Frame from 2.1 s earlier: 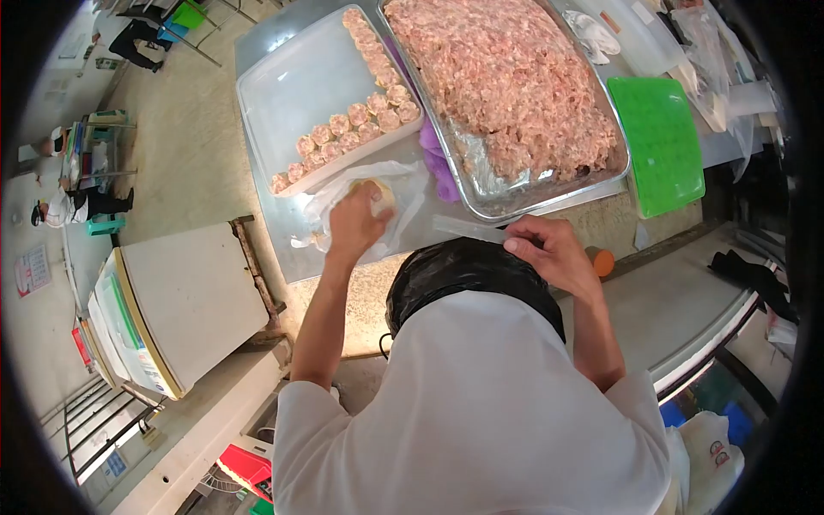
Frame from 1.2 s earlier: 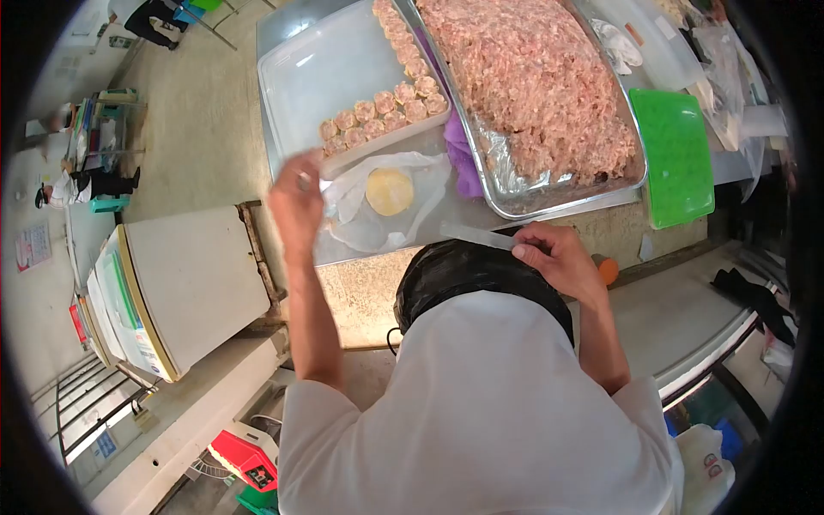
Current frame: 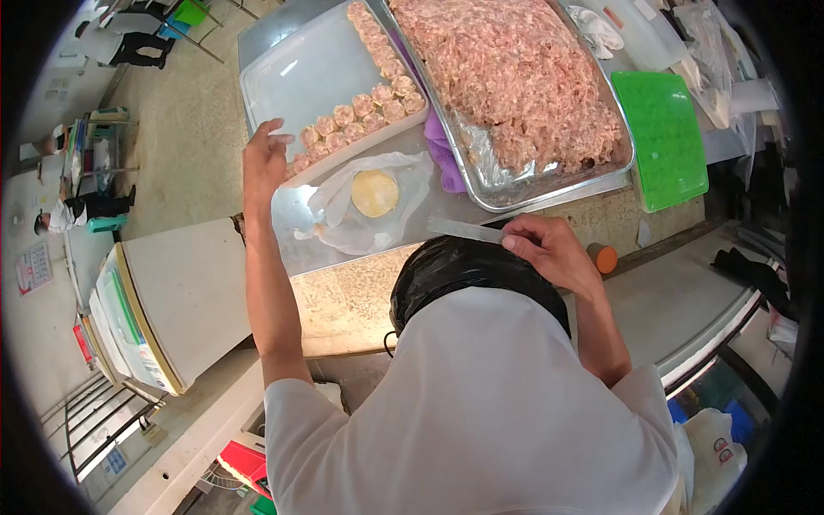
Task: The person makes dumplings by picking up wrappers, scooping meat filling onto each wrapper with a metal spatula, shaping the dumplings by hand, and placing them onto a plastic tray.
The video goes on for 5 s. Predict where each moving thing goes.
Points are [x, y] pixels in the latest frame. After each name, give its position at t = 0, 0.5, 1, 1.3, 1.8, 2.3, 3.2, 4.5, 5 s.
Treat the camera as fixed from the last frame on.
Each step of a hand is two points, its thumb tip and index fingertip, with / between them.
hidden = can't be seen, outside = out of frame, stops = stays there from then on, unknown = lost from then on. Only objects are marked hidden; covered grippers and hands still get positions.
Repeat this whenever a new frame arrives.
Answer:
metal spatula: [470, 230] [474, 215] [514, 213] [548, 180] [585, 173] [584, 161] [583, 161] [554, 161] [542, 161]
round dumpling wrapper: [375, 192] [381, 187] [346, 191] [328, 179] [339, 196] [359, 201] [373, 207] [380, 185] [392, 198]
left hand: [280, 143]/[284, 122] [387, 195]/[379, 190] [316, 184]/[328, 177] [323, 173]/[311, 170] [328, 189]/[321, 180] [355, 204]/[346, 194] [359, 193]/[368, 175] [356, 171]/[376, 160] [362, 187]/[388, 171]
right hand: [506, 242]/[509, 240] [506, 237]/[510, 230] [538, 232]/[530, 219] [585, 193]/[566, 183] [622, 184]/[609, 174] [603, 163]/[596, 161] [610, 165]/[602, 164] [582, 170]/[578, 172] [578, 174]/[571, 175]

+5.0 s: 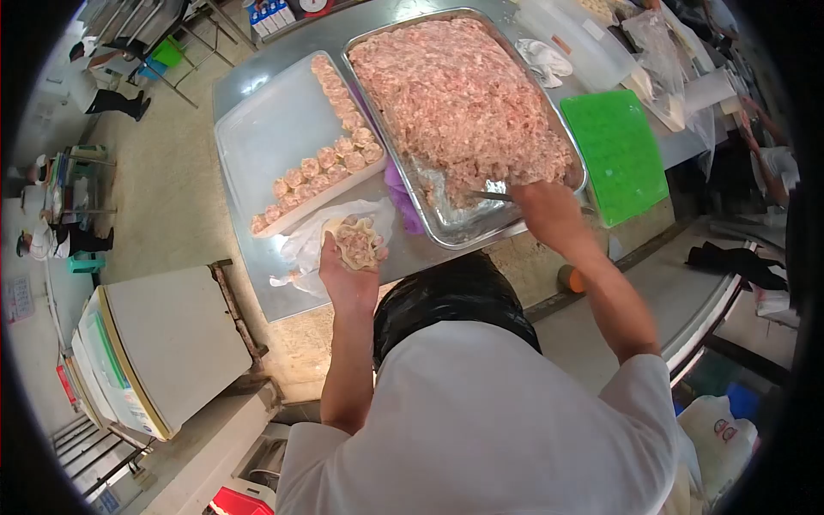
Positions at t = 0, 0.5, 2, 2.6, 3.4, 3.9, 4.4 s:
metal spatula: [494, 196] [473, 213] [435, 232] [466, 246] [498, 191] [508, 193] [571, 147]
round dumpling wrapper: [357, 243] [372, 237] [390, 212] [427, 260] [439, 181] [450, 183] [418, 199]
left hand: [329, 235]/[352, 219] [339, 227]/[361, 210] [358, 199]/[376, 198] [444, 287]/[445, 246] [476, 205]/[452, 161] [469, 195]/[457, 182] [454, 217]/[431, 187]
right hand: [529, 203]/[524, 205] [505, 219]/[501, 220] [474, 256]/[463, 233] [506, 236]/[515, 231] [534, 207]/[542, 213] [525, 195]/[518, 204] [601, 178]/[596, 175]

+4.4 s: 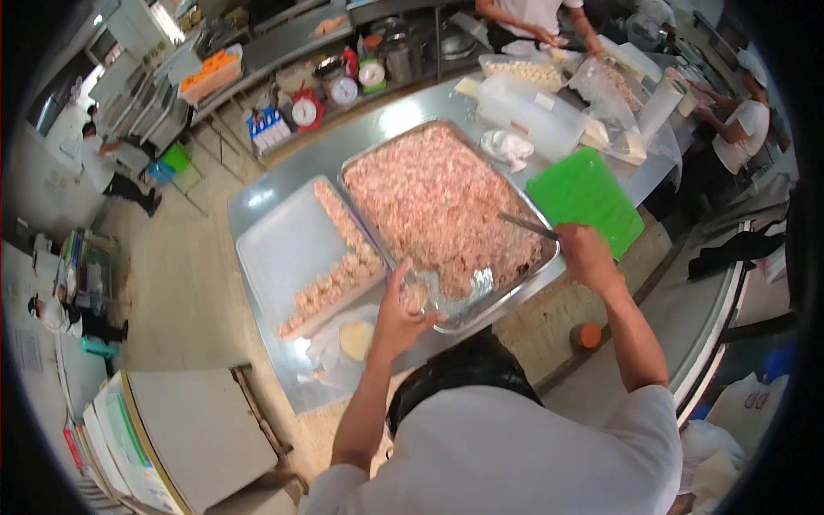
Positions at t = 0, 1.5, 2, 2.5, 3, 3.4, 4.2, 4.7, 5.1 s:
metal spatula: [532, 227] [520, 219] [499, 251] [521, 229] [449, 301] [452, 295] [412, 332] [397, 335] [431, 340]
round dumpling wrapper: [413, 297] [456, 255] [461, 264] [438, 281] [425, 310] [412, 316] [391, 343] [376, 347] [274, 317]
left hand: [443, 307]/[423, 287] [479, 257]/[468, 255] [478, 267]/[473, 259] [470, 291]/[451, 271] [455, 313]/[443, 306] [446, 319]/[432, 303] [419, 342]/[406, 343] [403, 351]/[391, 336] [284, 329]/[275, 303]
right hand: [562, 243]/[558, 242] [546, 223]/[547, 223] [533, 247]/[534, 246] [552, 233]/[557, 237] [478, 288]/[494, 288] [477, 279]/[497, 281] [436, 314]/[453, 309] [419, 320]/[442, 322] [444, 330]/[466, 337]

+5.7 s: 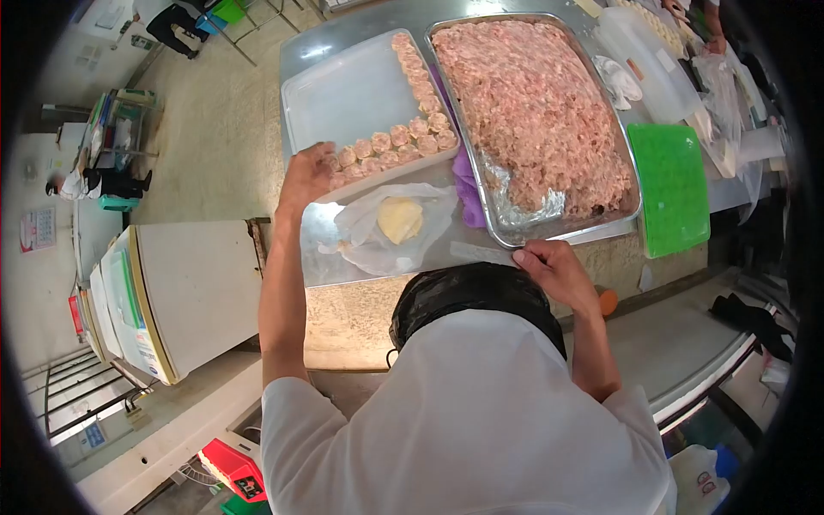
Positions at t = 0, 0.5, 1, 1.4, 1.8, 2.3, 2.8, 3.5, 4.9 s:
metal spatula: [487, 254] [540, 232] [609, 200] [607, 211] [592, 203] [577, 198] [580, 203] [544, 223] [576, 202]
round dumpling wrapper: [399, 219] [402, 217] [395, 222] [404, 227] [400, 227] [396, 228] [403, 229] [390, 235] [412, 218]
left hand: [323, 163]/[329, 145] [390, 213]/[388, 208] [373, 209]/[393, 203] [400, 221]/[398, 205] [395, 225]/[393, 205] [391, 225]/[391, 208] [399, 225]/[399, 208] [383, 226]/[386, 211] [379, 210]/[407, 196]
right hand: [516, 256]/[525, 261] [565, 244]/[559, 229] [644, 214]/[637, 215] [631, 220]/[628, 223] [617, 215]/[611, 216] [608, 210]/[605, 210] [607, 210]/[603, 212] [563, 227]/[562, 233] [603, 212]/[593, 208]

